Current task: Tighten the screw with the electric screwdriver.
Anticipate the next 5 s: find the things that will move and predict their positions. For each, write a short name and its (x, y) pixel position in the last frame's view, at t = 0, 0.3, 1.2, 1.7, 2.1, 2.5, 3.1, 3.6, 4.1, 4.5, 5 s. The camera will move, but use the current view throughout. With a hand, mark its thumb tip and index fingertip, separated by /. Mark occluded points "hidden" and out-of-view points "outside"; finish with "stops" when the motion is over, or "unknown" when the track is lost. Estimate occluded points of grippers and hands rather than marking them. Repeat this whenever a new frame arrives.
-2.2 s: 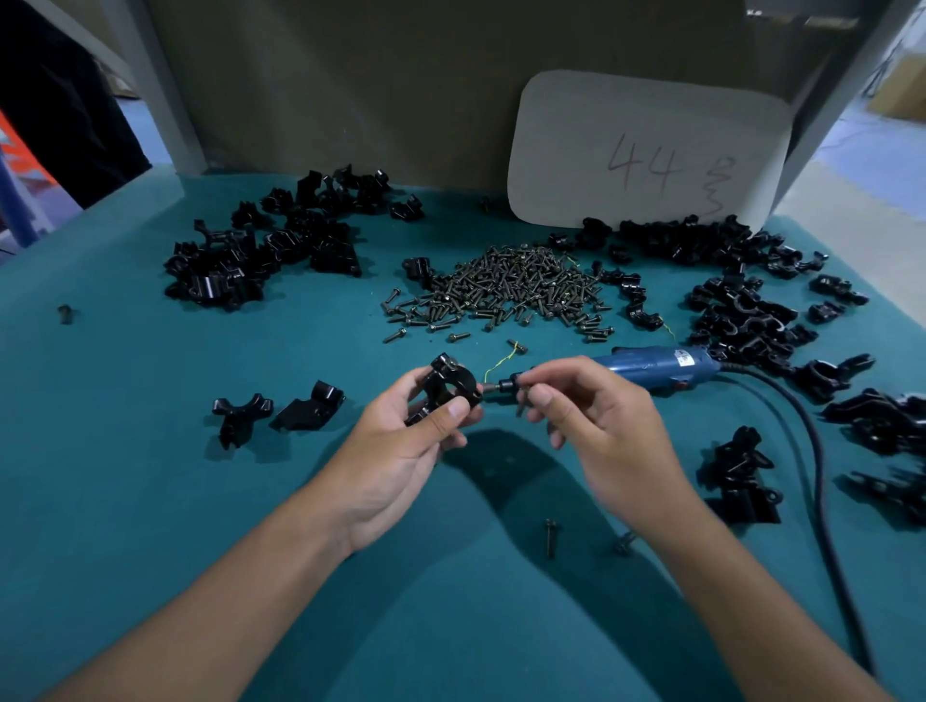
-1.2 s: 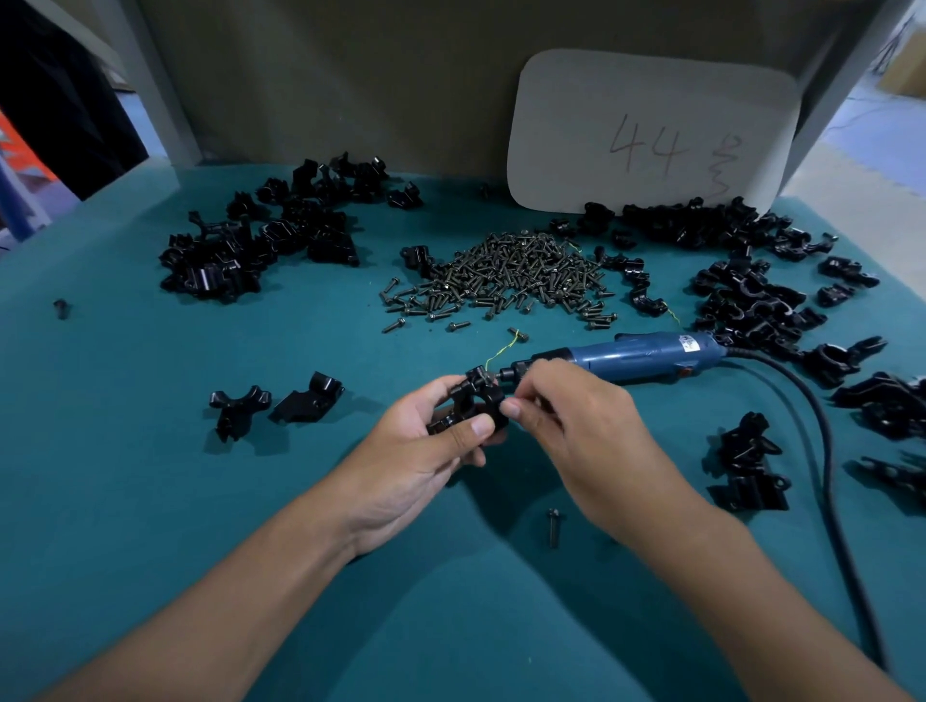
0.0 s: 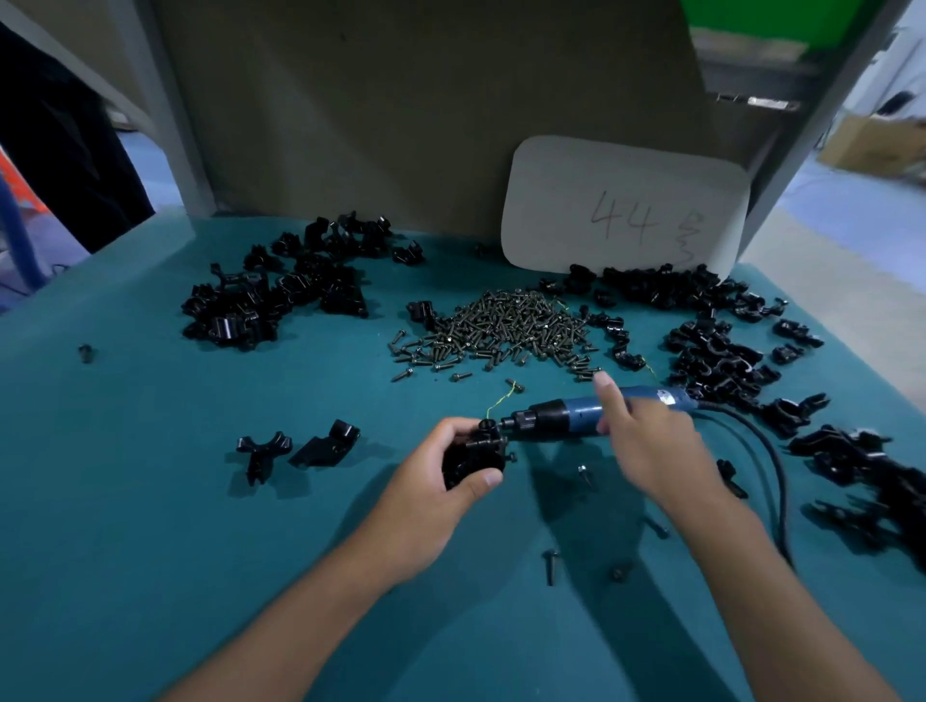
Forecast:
blue electric screwdriver: (593, 415) (590, 414) (692, 386) (706, 392) (706, 395) (707, 395) (690, 413) (682, 410) (676, 408) stops
small metal screw: (509, 457) hidden hidden (513, 458) (515, 468) (520, 477) (504, 455) (503, 465) stops
left hand: (495, 469)/(491, 437) (493, 459)/(483, 426) (489, 446)/(492, 436) (487, 450)/(489, 444) (491, 458)/(503, 457) (511, 481)/(505, 466) (494, 465)/(481, 439) (496, 471)/(489, 454) stops
right hand: (600, 368)/(594, 430) (598, 384)/(614, 422) (691, 334)/(708, 331) (703, 342)/(726, 339) (711, 343)/(737, 338) (729, 347)/(748, 339) (713, 366)/(729, 365) (701, 362)/(707, 364) (690, 365)/(701, 369) stops

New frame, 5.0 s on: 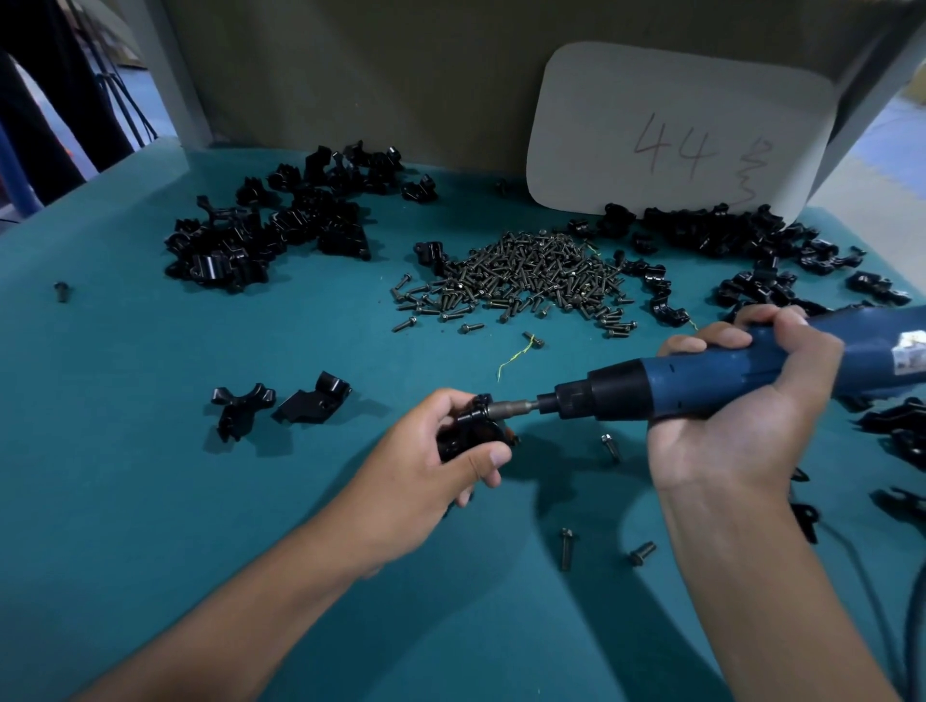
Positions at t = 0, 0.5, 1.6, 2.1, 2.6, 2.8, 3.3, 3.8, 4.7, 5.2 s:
blue electric screwdriver: (731, 373) (801, 361) (785, 369) (772, 364) hidden hidden hidden hidden hidden (743, 373)
black plastic clamp assembly: (472, 428) (477, 421) (494, 485) (490, 448) hidden hidden hidden hidden hidden (480, 423)
small metal screw: (514, 439) (517, 432) (518, 506) (518, 462) hidden hidden hidden hidden hidden (513, 442)
left hand: (503, 444)/(494, 424) (499, 431)/(503, 427) (512, 475)/(535, 496) (505, 440)/(516, 445) unknown
right hand: (751, 314)/(764, 321) (863, 290)/(892, 281) (853, 288)/(873, 261) (826, 280)/(854, 267) unknown

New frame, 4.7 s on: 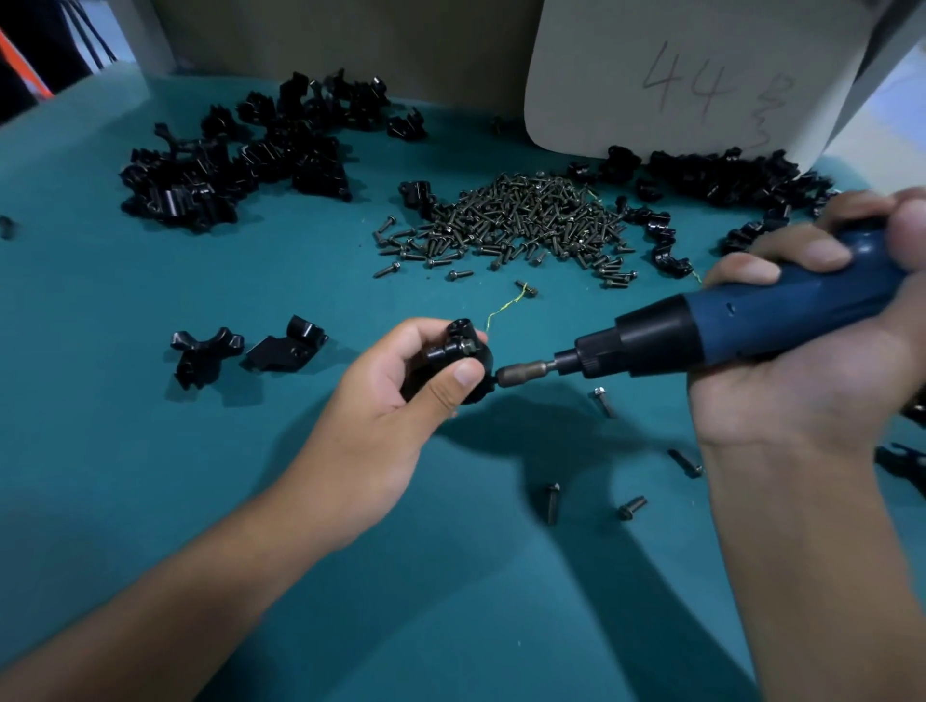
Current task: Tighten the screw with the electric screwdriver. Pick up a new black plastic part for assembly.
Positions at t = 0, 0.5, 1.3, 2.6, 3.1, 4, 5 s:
blue electric screwdriver: hidden (757, 313) (808, 310) (778, 313) (657, 330) (588, 359) (628, 337)
black plastic clamp assembly: hidden (462, 369) (463, 380) (476, 401) (380, 325) (410, 339) hidden
small metal screw: hidden (499, 389) (490, 399) (504, 425) hidden hidden hidden

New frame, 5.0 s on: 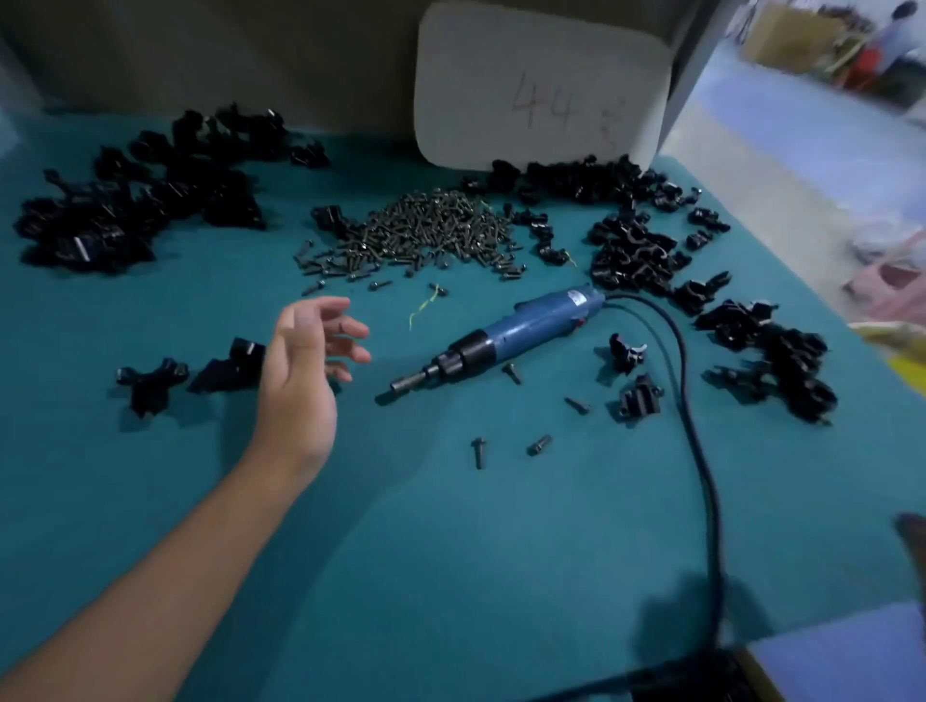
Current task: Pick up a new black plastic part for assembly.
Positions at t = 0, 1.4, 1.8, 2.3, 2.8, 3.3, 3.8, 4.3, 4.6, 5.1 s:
black plastic bracket: hidden hidden hidden (111, 243) (278, 295) (343, 338) (356, 337) (374, 341) (379, 356) (392, 370)
small black plastic clamp cap: hidden hidden hidden hidden (606, 229) (597, 214) (464, 331) (476, 349) (465, 348) (459, 351)

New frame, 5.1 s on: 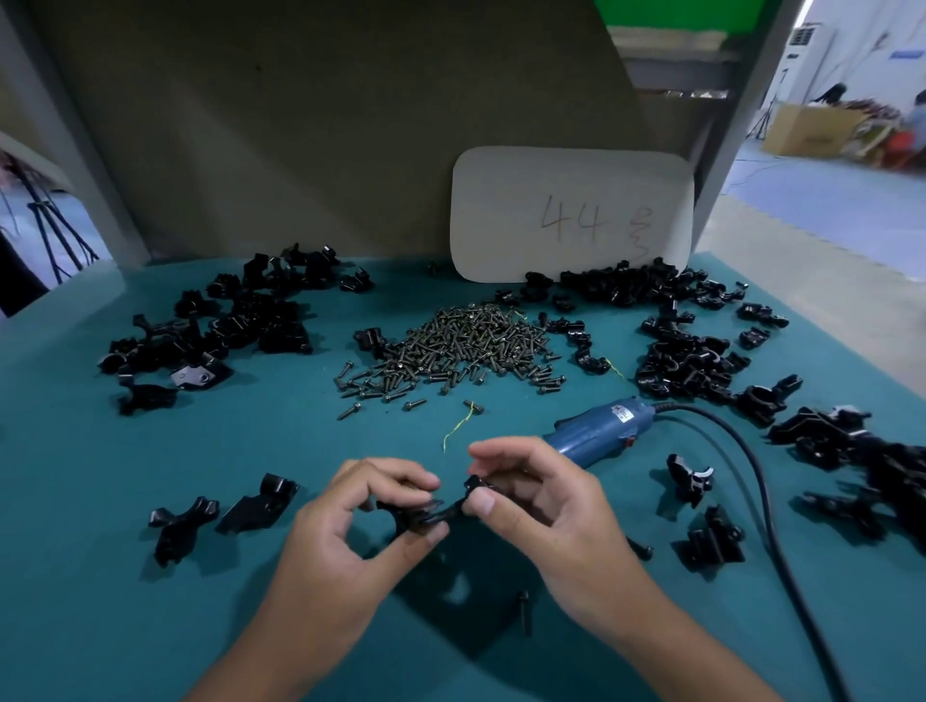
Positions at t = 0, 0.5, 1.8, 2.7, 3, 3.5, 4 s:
black plastic bracket: (412, 514) (414, 501) (428, 525) (412, 514) (408, 511) (411, 513) (420, 524)
small black plastic clamp cap: (485, 492) (489, 502) (485, 520) (511, 494) (508, 498) (480, 479) (471, 506)
left hand: (445, 523)/(425, 503) (419, 502)/(416, 472) (456, 550)/(438, 500) (442, 520)/(445, 480) (438, 518)/(442, 478) (440, 517)/(441, 476) (462, 547)/(446, 478)
right hand: (474, 488)/(468, 448) (488, 475)/(472, 462) (477, 474)/(483, 494) (472, 502)/(462, 506) (515, 492)/(495, 508) (487, 477)/(462, 469) (476, 498)/(480, 492)

